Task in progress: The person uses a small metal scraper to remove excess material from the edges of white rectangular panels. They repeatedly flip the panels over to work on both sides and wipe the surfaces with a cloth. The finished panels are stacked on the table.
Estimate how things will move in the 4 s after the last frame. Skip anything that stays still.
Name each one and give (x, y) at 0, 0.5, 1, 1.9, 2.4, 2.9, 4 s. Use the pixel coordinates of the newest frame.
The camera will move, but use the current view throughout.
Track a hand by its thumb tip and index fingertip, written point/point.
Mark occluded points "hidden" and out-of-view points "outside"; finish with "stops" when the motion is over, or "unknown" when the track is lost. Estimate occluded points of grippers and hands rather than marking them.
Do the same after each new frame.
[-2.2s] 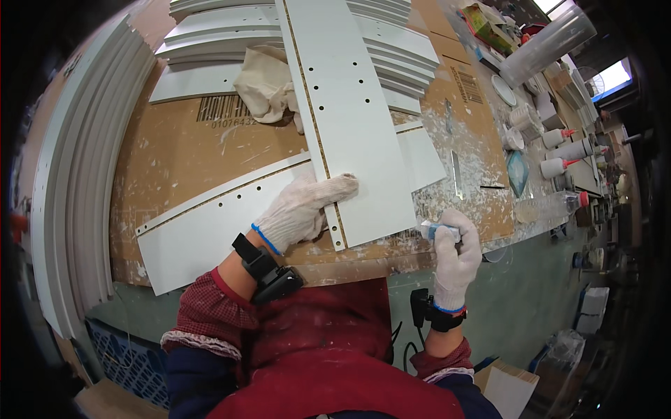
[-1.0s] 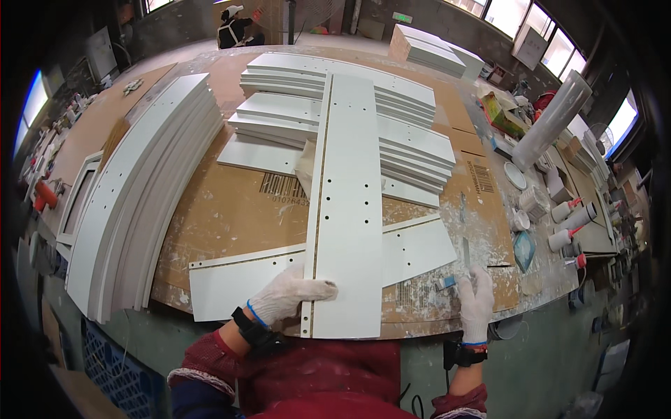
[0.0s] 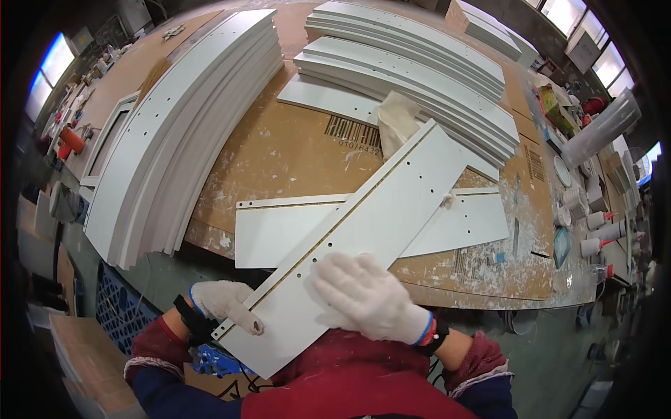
white rectangular panel with holes: (341, 257) (331, 266) (324, 271) (371, 256) (365, 265) (345, 254) (315, 265)
cream wiping cloth: (397, 120) (397, 120) (397, 120) (397, 120) (397, 120) (397, 120) (304, 236)
left hand: (261, 330)/(270, 325) (254, 325)/(263, 322) (251, 324)/(254, 321) (230, 326)/(237, 300) (203, 329)/(180, 301) (215, 346)/(225, 330) (230, 359)/(228, 339)
right hand: (332, 314)/(327, 277) (457, 233)/(474, 209) (436, 248)/(448, 221) (419, 257)/(396, 249) (414, 266)/(392, 255) (386, 252)/(368, 246) (318, 292)/(317, 280)

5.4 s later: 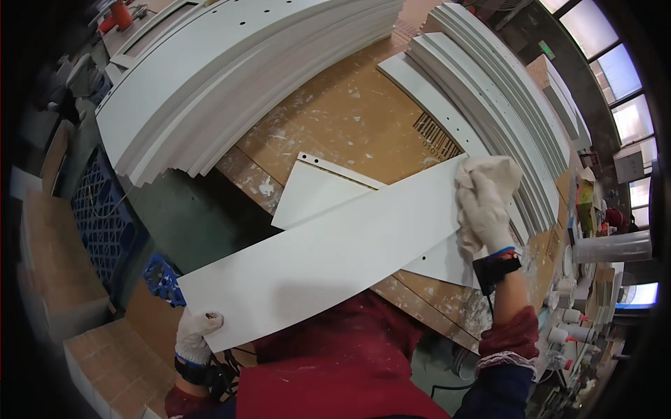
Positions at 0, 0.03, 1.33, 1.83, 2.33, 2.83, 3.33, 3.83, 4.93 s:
white rectangular panel with holes: (330, 257) (328, 257) (310, 255) (303, 266) (337, 243) (334, 246) (384, 211) (449, 193) (446, 191)
cream wiping cloth: (488, 183) (482, 174) (376, 201) (366, 180) (217, 249) (503, 211) (520, 226) (561, 214) (546, 242)
left hand: (219, 315)/(221, 296) (217, 312)/(220, 293) (247, 314)/(232, 271) (173, 295)/(217, 270) (191, 298)/(211, 276) (201, 308)/(205, 294) (244, 287)/(264, 259) (339, 263)/(353, 244) (346, 284)/(353, 279)
right hand: (468, 185)/(473, 176) (456, 188)/(461, 178) (346, 272)/(347, 252) (341, 229)/(339, 220) (244, 318)/(237, 309) (501, 201)/(507, 201) (539, 227)/(535, 221) (583, 217)/(586, 214) (512, 292)/(515, 298)

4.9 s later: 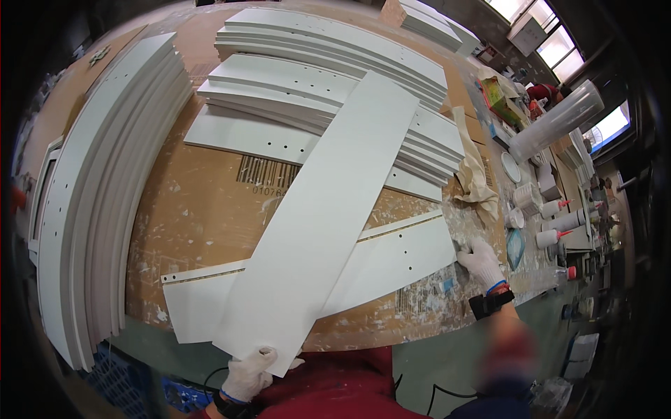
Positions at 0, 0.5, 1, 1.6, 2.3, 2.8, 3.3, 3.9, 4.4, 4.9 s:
white rectangular panel with holes: (320, 209) (326, 207) (316, 239) (286, 252) (265, 275) (290, 308) (98, 309) (77, 195) (73, 206) (47, 225)
small metal scraper blade: (458, 248) (395, 134) (356, 164) (278, 276) hidden hidden hidden hidden hidden hidden
left hand: (271, 351)/(280, 340) (273, 352)/(279, 349) (284, 360)/(284, 331) (242, 355)/(273, 315) (261, 371)/(259, 341) (260, 405)/(259, 398) outside/(151, 403) (146, 395)/(157, 390) outside (62, 364)/(63, 345)
right hand: (463, 252)/(471, 254) (405, 143)/(400, 138) (363, 182)/(358, 175) (290, 312)/(280, 308) (412, 267)/(389, 232) (368, 283)/(359, 239) (149, 279)/(144, 222) (78, 175)/(86, 179) (67, 183)/(80, 187) (71, 198)/(93, 182)

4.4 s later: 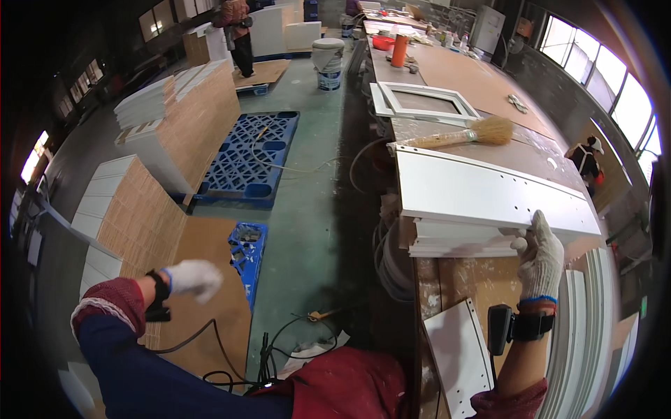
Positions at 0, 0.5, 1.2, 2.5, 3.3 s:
white rectangular panel with holes: (503, 199) (508, 189) (505, 171) stops
white rectangular panel with holes: (463, 367) (463, 367) (465, 395) (417, 399) (414, 386)
small metal scraper blade: hidden hidden outside outside (442, 396)
left hand: (221, 290)/(222, 295) (406, 182)/(408, 182) (423, 305)/(427, 280) (378, 330)/(376, 326) (366, 317)/(368, 316)
right hand: (538, 211)/(530, 218) (530, 217)/(529, 226) outside outside (428, 416)/(438, 404)

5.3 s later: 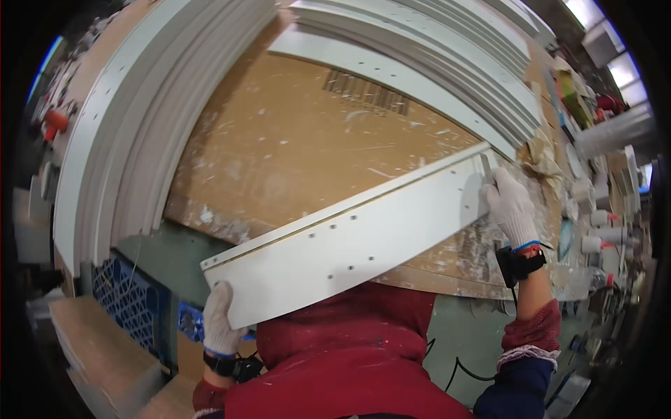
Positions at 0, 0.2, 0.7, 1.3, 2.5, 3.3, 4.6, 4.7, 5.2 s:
white rectangular panel with holes: (351, 241) (361, 242) (356, 244) (343, 248) (359, 241) (332, 228) (332, 243) stops
small metal scraper blade: (486, 169) (452, 165) (190, 288) (194, 290) hidden (527, 215) stops
small blue sanding block: (510, 248) (510, 248) (510, 248) (510, 248) (510, 248) (510, 248) (508, 199) (507, 201) (501, 172)
left hand: (212, 285)/(229, 274) (203, 272)/(242, 259) (275, 294)/(260, 269) (265, 284)/(257, 258) (249, 275)/(239, 254) (189, 286)/(200, 277) (193, 296)/(199, 286) stops
right hand: (495, 186)/(498, 180) (451, 185)/(453, 180) (228, 288)/(217, 281) (233, 296)/(223, 285) (321, 320)/(311, 309) (529, 232)/(538, 217) (502, 214)/(508, 193) (504, 213)/(510, 193) (499, 181)/(500, 159)

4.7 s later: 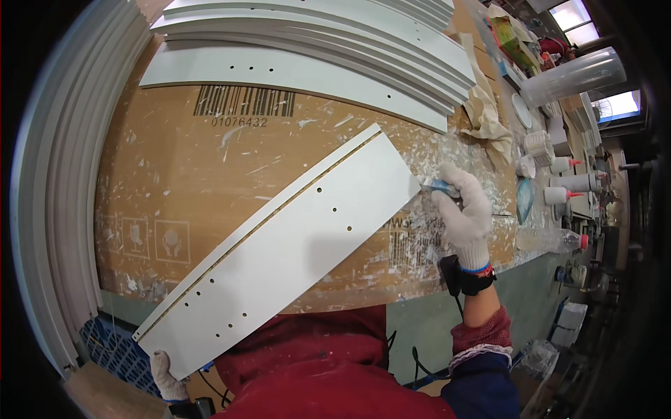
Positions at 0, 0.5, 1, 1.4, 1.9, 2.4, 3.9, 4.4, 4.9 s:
white rectangular panel with holes: (267, 257) (264, 253) (267, 253) (269, 248) (259, 266) (276, 266) (247, 281) (256, 261) (260, 256)
small blue sanding block: (439, 185) (423, 156) (443, 195) (397, 126) (335, 140) (380, 110) (444, 208) (442, 234) (442, 234)
left hand: (159, 351)/(162, 337) (155, 350)/(159, 337) (156, 348)/(160, 337) (154, 344)/(160, 337) (158, 344)/(163, 336) (170, 341)/(174, 335) (166, 340)/(173, 323) (163, 338)/(169, 318) (166, 337)/(171, 317)
right hand: (439, 198)/(443, 173) (424, 165)/(422, 137) (446, 203)/(438, 183) (402, 137)/(395, 110) (347, 140)/(336, 122) (389, 111)/(384, 94) (453, 202)/(454, 180) (271, 348)/(226, 316) (411, 216)/(403, 210)

